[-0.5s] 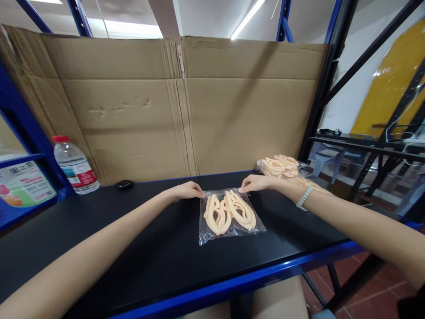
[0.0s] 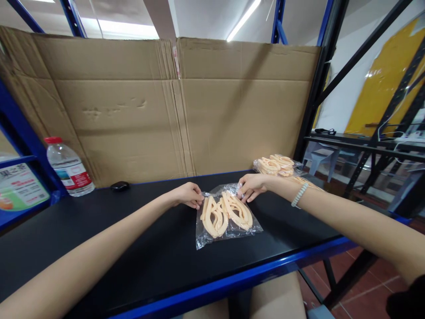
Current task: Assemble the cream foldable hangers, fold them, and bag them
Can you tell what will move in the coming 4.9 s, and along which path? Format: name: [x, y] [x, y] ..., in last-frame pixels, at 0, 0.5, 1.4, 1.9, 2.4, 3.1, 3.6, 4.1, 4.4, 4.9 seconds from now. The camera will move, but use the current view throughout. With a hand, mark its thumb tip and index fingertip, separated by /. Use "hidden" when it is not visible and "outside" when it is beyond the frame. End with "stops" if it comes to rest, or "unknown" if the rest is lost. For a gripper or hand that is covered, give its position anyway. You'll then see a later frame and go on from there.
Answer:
clear bag of folded cream hangers: [226, 215] [245, 185] [247, 173] stops
clear bag of folded cream hangers: [275, 164] [275, 164] [275, 162] [277, 157] [269, 145] [206, 190] [194, 164] [197, 193] [197, 197] [201, 181]
left hand: [208, 200]/[202, 197] [227, 176]/[225, 175] [257, 176]/[248, 167] [268, 161]/[263, 159] [255, 150]/[256, 152] [206, 193]/[204, 190] [189, 192]/[195, 174] [188, 194]/[186, 197] [183, 197]/[179, 205] [187, 173]/[184, 181]
right hand: [235, 198]/[239, 190] [243, 171]/[245, 171] [280, 155]/[282, 157] [277, 156]/[278, 158] [270, 148]/[272, 147] [222, 186]/[221, 184] [226, 182]/[220, 182] [232, 178]/[222, 172] [228, 196]/[224, 201] [228, 192]/[225, 196]

